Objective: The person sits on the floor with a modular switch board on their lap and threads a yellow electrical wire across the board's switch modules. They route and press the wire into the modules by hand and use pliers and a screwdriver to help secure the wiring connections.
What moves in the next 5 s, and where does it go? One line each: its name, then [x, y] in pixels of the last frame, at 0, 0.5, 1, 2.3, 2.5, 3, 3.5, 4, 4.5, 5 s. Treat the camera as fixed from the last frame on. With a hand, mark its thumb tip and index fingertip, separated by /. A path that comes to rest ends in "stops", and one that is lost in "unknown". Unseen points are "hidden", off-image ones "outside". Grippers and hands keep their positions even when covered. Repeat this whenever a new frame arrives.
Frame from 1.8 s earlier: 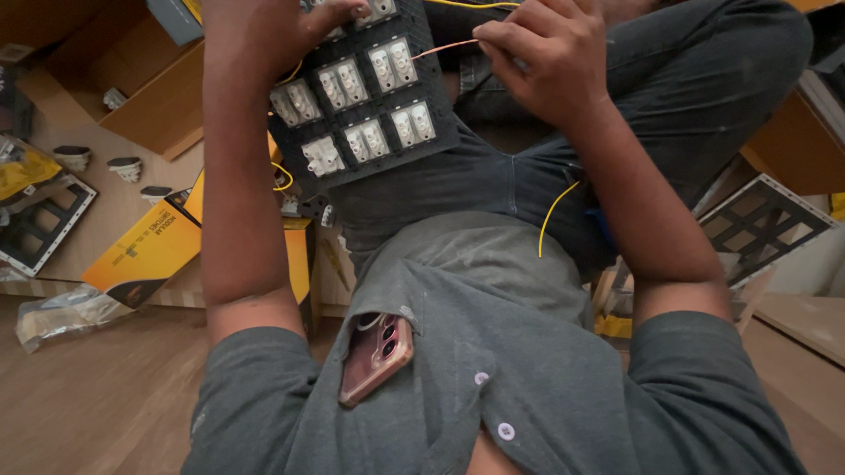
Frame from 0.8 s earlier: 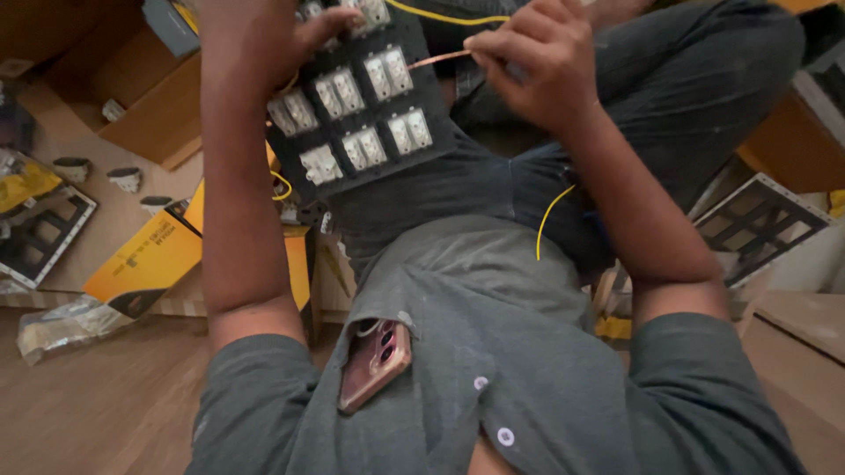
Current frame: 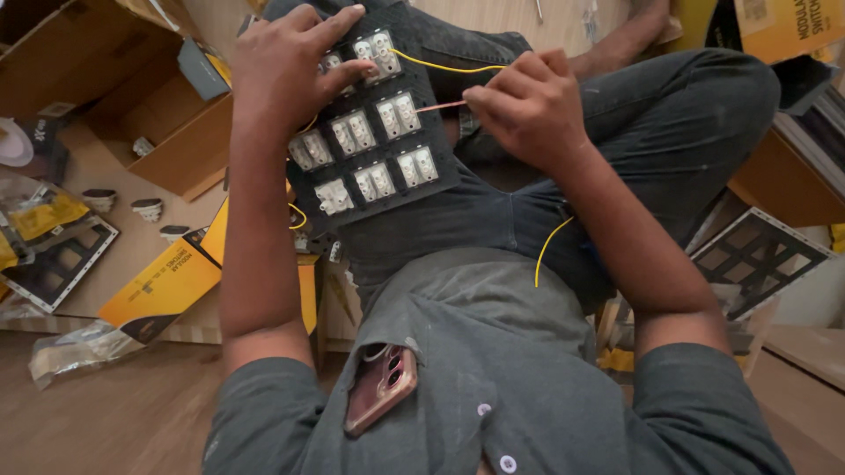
long yellow wire with stripped copper end: [494, 74] [470, 91] [475, 88] [448, 77] [448, 78] [438, 76] [443, 78] [434, 78] [440, 79] [444, 82]
left hand: [368, 69]/[353, 9] [369, 70]/[346, 22] [410, 118]/[410, 62] [397, 144]/[391, 105] [400, 141]/[392, 110] [396, 137]/[392, 111] [399, 135]/[382, 99] [396, 135]/[392, 112] stops
right hand: [476, 104]/[472, 97] [465, 109]/[461, 102] [466, 112]/[461, 103] [447, 105]/[446, 97] [447, 106]/[442, 101] [433, 107]/[428, 102] [433, 107]/[438, 98] [426, 111]/[429, 101] [439, 112]/[440, 105] [441, 114]/[439, 107]

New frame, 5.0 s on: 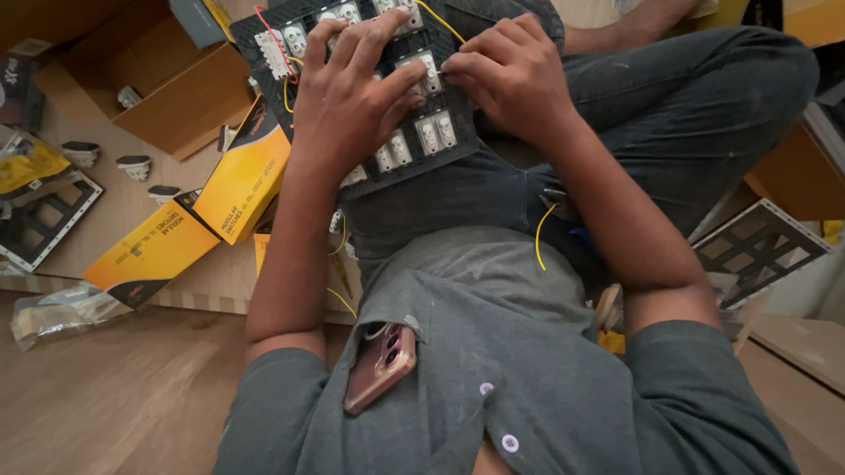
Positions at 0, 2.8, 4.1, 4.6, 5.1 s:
long yellow wire with stripped copper end: [463, 42] [523, 50] [580, 66] [564, 72] [561, 72]
right hand: [457, 78]/[456, 70] [695, 100]/[750, 75] [706, 120]/[727, 106] [701, 120]/[721, 115] [710, 126]/[713, 138]

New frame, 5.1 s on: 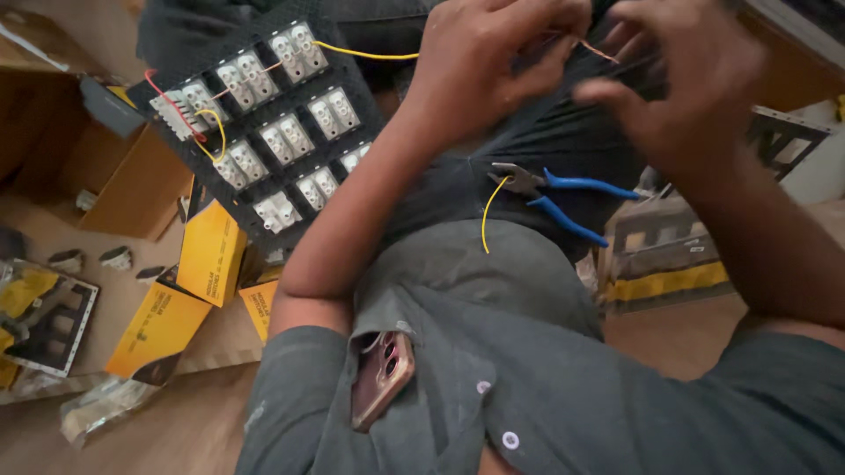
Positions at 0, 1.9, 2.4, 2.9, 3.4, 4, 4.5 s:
long yellow wire with stripped copper end: [449, 50] [370, 46] [374, 38] [420, 65] [372, 14] [420, 86] [411, 113]
left hand: [562, 50]/[578, 24] [351, 55]/[346, 46] [355, 57]/[356, 41] [373, 74]/[384, 60] [364, 39]/[350, 35] [290, 70]/[236, 13] [283, 65]/[246, 46]
right hand: [613, 61]/[629, 68] [663, 69]/[702, 22] [467, 218]/[457, 255] [528, 52]/[543, 45] [553, 20]/[543, 13] [485, 139]/[449, 107] [449, 184]/[428, 171]

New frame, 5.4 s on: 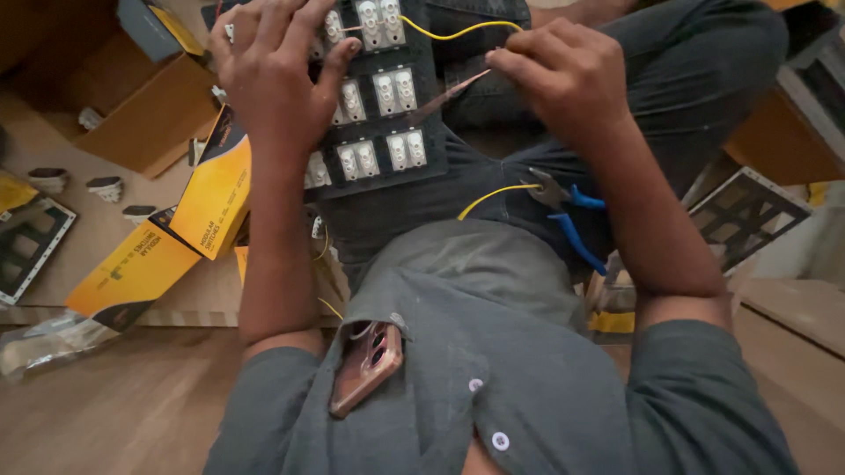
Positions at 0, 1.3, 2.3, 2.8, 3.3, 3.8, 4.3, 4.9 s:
long yellow wire with stripped copper end: [512, 29] [518, 24] [516, 36] [510, 43] [501, 45] [497, 45] stops
left hand: [344, 50]/outside [340, 45]/[322, 3] [340, 41]/[321, 7] [340, 38]/[321, 7] [340, 39]/[321, 5] [340, 40]/[323, 6] [341, 52]/[323, 4] [393, 100]/[388, 78]
right hand: [507, 67]/[497, 62] [508, 60]/[510, 56] [504, 70]/[507, 69] [496, 78]/[494, 73] [487, 80]/[487, 77] [477, 79]/[480, 74] [481, 77]/[473, 71] [468, 84]/[464, 60]

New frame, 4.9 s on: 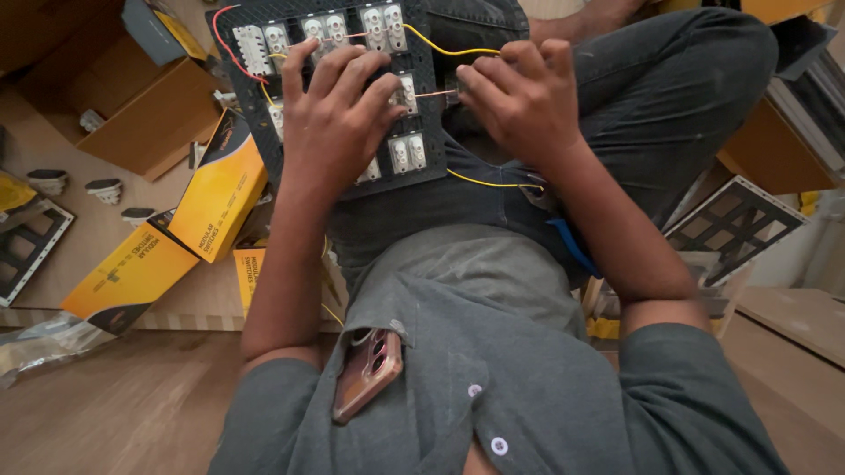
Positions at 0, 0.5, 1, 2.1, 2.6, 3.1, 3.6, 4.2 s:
long yellow wire with stripped copper end: [494, 53] [490, 51] [477, 51] [475, 52] [475, 52] [476, 52] [469, 56] [460, 56]
left hand: [396, 107]/[391, 86] [382, 116]/[382, 74] [382, 115]/[383, 90] [377, 114]/[375, 85] [370, 107]/[366, 106] [368, 107]/[368, 100] [368, 107]/[366, 105] [365, 108]/[366, 97]
right hand: [469, 92]/[466, 69] [459, 98]/[444, 86] [445, 91]/[440, 82] [442, 97]/[438, 92] [443, 96]/[442, 93] [441, 96]/[439, 93] [435, 99]/[432, 90] [442, 99]/[436, 96]

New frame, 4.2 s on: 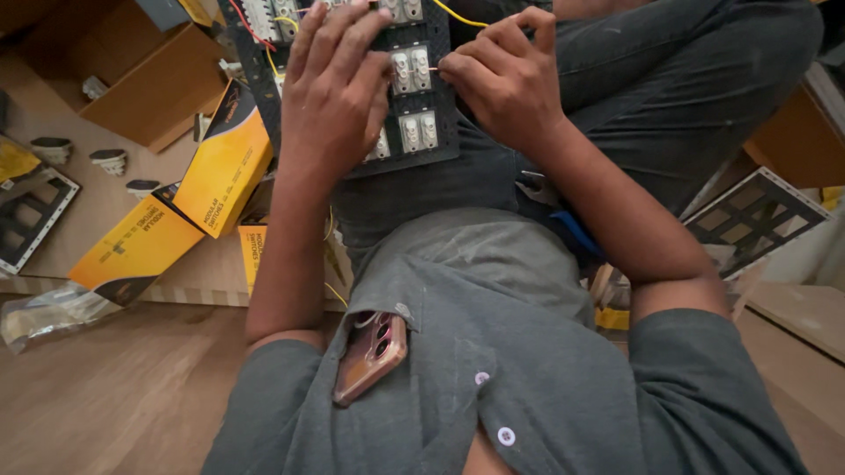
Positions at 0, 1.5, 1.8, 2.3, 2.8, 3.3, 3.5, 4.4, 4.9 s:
left hand: [378, 79]/[379, 66] [363, 90]/[371, 69] [361, 91]/[368, 71] [366, 87]/[372, 68] [379, 84]/[383, 64] [340, 101]/[341, 70] [342, 105]/[347, 83] [372, 83]/[376, 75] [369, 90]/[365, 78]
right hand: [459, 71]/[453, 69] [455, 69]/[451, 64] [445, 72]/[442, 64] [461, 73]/[449, 60] [472, 69]/[459, 55] [478, 71]/[462, 59] stops

